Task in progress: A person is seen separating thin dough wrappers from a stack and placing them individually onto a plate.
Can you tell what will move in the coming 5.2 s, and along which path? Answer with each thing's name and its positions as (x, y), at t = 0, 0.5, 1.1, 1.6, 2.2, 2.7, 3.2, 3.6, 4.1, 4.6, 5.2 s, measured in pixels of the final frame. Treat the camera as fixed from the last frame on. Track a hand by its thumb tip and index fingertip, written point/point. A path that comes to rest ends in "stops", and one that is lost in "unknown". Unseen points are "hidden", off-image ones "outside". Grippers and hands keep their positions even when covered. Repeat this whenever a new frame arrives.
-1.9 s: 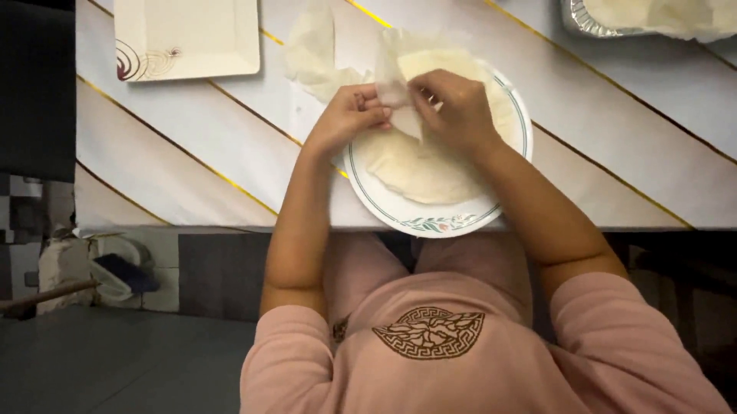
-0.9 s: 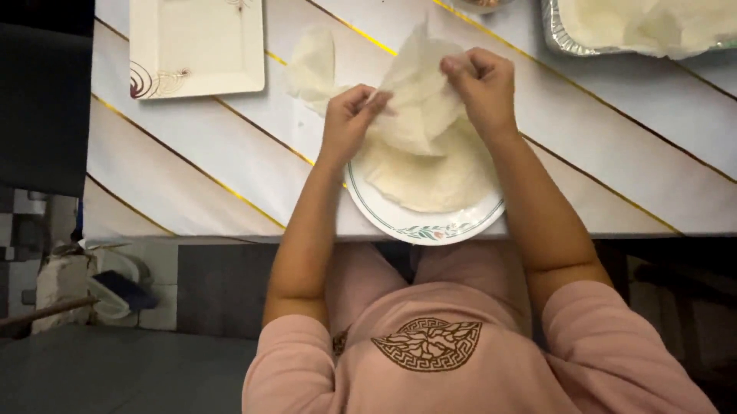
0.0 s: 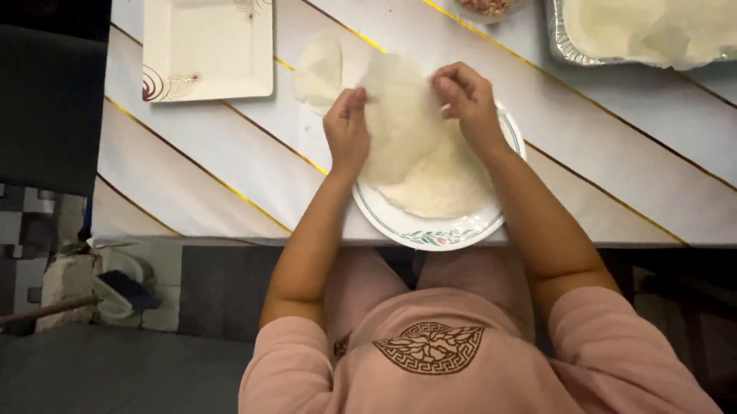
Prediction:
thin round dough wrapper: (405, 115) (419, 111) (429, 100) (425, 114) (447, 92) (529, 70) (657, 25) (657, 25) hidden hidden hidden
thin round dough wrapper: (389, 121) (402, 119) (398, 106) (388, 123) (370, 106) (309, 99) (399, 87) (438, 130) (646, 28) stops
thin round dough wrapper: hidden hidden hidden hidden hidden hidden hidden hidden hidden (422, 140) (422, 95)
left hand: (360, 90)/(369, 110) (365, 91)/(381, 108) (346, 85)/(347, 98) (384, 109)/(383, 98) (326, 74)/(340, 83) (274, 74)/(287, 72) (397, 117)/(395, 74) (397, 147)/(400, 121) (367, 98)/(357, 71) (351, 95)/(351, 77) (349, 90)/(373, 85)
right hand: (436, 82)/(435, 86) (435, 79)/(434, 91) (460, 59)/(454, 83) (446, 94)/(449, 94) (483, 48)/(478, 64) (569, 15)/(581, 46) (414, 126)/(391, 114) (435, 161)/(413, 122) (560, 30)/(555, 18) (436, 127)/(441, 85) (474, 63)/(485, 52)

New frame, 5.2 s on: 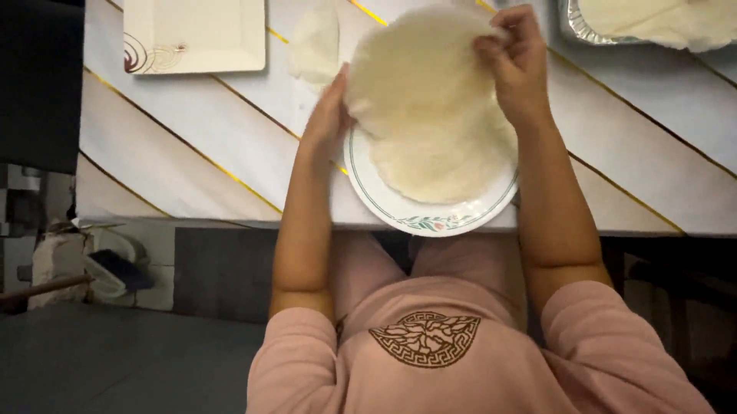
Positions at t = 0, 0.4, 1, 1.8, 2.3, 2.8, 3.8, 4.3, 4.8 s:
thin round dough wrapper: (424, 75) (470, 47) (421, 53) (421, 54) (420, 51) (423, 56) (423, 73) (426, 78) (415, 92)
thin round dough wrapper: (415, 80) (465, 49) (396, 54) (398, 51) (400, 52) (404, 56) (407, 80) (406, 81) (400, 103)
left hand: (346, 67)/(373, 62) (349, 66)/(365, 48) (401, 115)/(381, 49) (402, 99)/(395, 62) (397, 101)/(391, 96) (400, 101)/(399, 100) (404, 102)/(395, 108) (396, 85)/(396, 110) (399, 93)/(397, 107)
right hand: (481, 41)/(493, 29) (485, 52)/(483, 40) (415, 113)/(401, 75) (401, 116)/(398, 76) (411, 105)/(397, 80) (412, 96)/(409, 88) (410, 93)/(418, 70) (445, 62)/(440, 80) (409, 104)/(416, 99)

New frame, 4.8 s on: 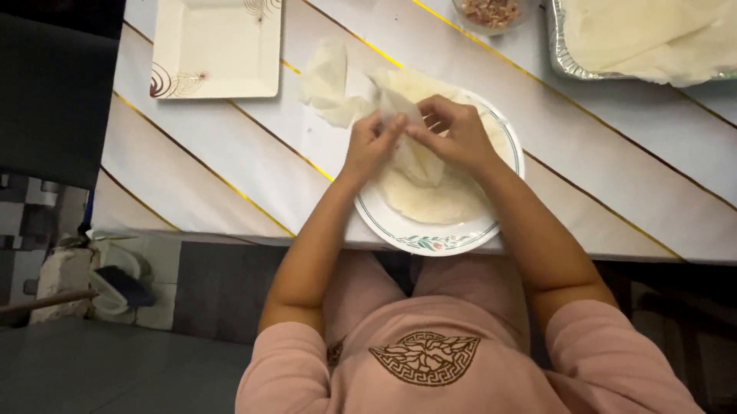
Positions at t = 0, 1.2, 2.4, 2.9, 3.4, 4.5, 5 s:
thin round dough wrapper: (417, 115) (427, 115) (438, 134) (445, 108) (438, 139) (537, 62) (448, 129)
thin round dough wrapper: (403, 124) (394, 122) (400, 142) (399, 127) (398, 148) (341, 88) (366, 128)
left hand: (402, 116)/(400, 129) (388, 111)/(384, 127) (387, 109)/(386, 119) (382, 108)/(378, 122) (406, 125)/(396, 132) (285, 83)/(291, 84) (377, 118)/(390, 120)
right hand: (412, 125)/(418, 121) (442, 94)/(440, 110) (431, 121)/(439, 125) (457, 87)/(463, 106) (418, 123)/(432, 121) (615, 20)/(609, 29) (412, 174)/(418, 81)

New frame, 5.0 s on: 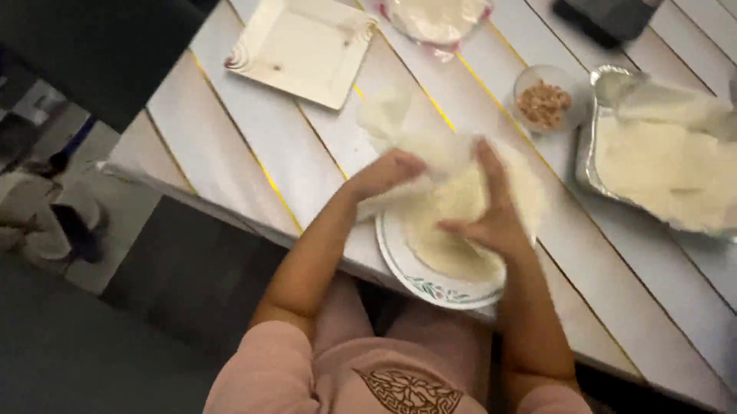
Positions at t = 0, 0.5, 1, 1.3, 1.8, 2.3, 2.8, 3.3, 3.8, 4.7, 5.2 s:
thin round dough wrapper: (489, 198) (494, 204) (495, 199) (487, 200) (483, 214) stops
thin round dough wrapper: (420, 170) (572, 151) outside outside outside (685, 183) (597, 195) (489, 186) (504, 188) (499, 192) (498, 191)
left hand: (425, 166)/(434, 172) (387, 118)/(402, 118) (390, 123)/(409, 130) (396, 124)/(413, 132) (390, 124)/(402, 126) (416, 139)/(422, 137) (433, 145)/(445, 146) (431, 179)/(449, 167) (438, 181)/(452, 164) (442, 183)/(439, 169) (440, 189)/(442, 171)
right hand: (445, 225)/(484, 149) (621, 164)/(618, 165) (449, 243)/(441, 200) (444, 246)/(437, 200) (690, 201)/(695, 176) (695, 192)/(672, 178) (608, 148)/(605, 158) (514, 150)/(523, 129) (433, 195)/(447, 164) (448, 182)/(446, 179) (449, 184)/(447, 181)

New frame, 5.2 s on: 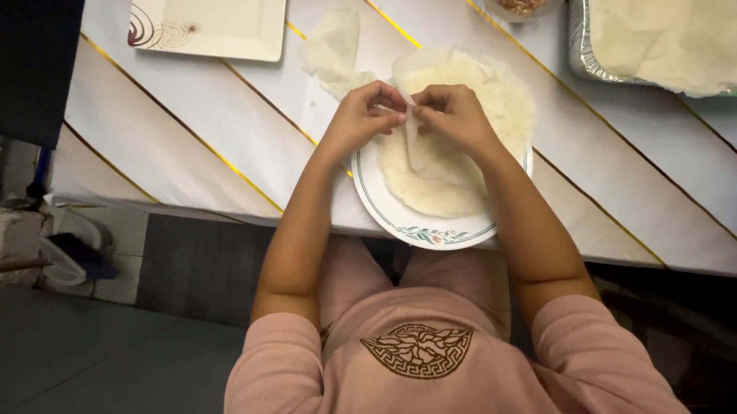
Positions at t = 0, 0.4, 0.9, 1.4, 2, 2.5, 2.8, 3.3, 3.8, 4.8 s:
thin round dough wrapper: (463, 113) (462, 113) (461, 113) (463, 115) (448, 85) (452, 83) (455, 90) (460, 93) (456, 85) (466, 95)
left hand: (405, 123)/(402, 101) (406, 101)/(402, 99) (389, 109)/(396, 103) (381, 88)/(381, 67) (365, 82)/(387, 78) (386, 95)/(398, 78) (390, 96)/(392, 76) (381, 85)/(389, 78) (381, 88)/(379, 65) (400, 113)/(411, 94)
right hand: (413, 114)/(410, 111) (408, 109)/(406, 108) (405, 116)/(407, 103) (430, 109)/(417, 81) (498, 54)/(507, 13) (506, 50)/(508, 19) (505, 51)/(505, 21) (502, 49)/(500, 28) (511, 47)/(526, 11) (404, 133)/(408, 107)

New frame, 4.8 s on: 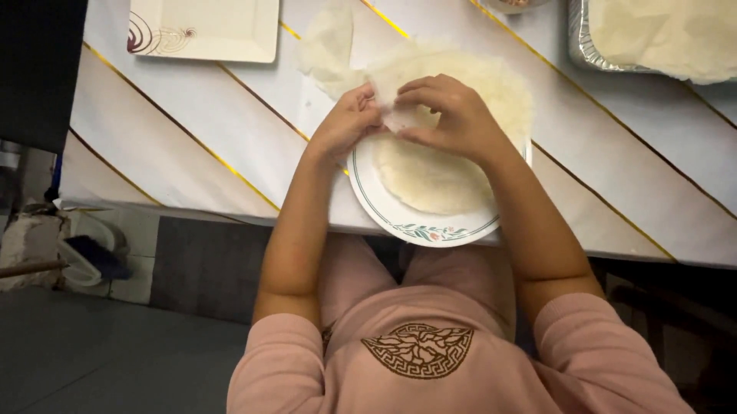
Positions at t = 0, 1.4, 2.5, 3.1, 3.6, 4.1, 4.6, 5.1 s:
thin round dough wrapper: (455, 92) (454, 94) (450, 97) (433, 70) (427, 116) (416, 83) (440, 85) (438, 80)
left hand: (392, 112)/(404, 92) (375, 78)/(372, 95) (397, 101)/(391, 88) (384, 92)/(384, 89) (369, 82)/(366, 80) (396, 101)/(396, 82) (411, 112)/(404, 98) (408, 112)/(401, 97)
right hand: (397, 132)/(399, 105) (431, 79)/(421, 81) (408, 106)/(402, 85) (481, 42)/(479, 30) (443, 74)/(448, 75) (419, 84)/(408, 89) (404, 96)/(410, 104) (414, 100)/(418, 103)

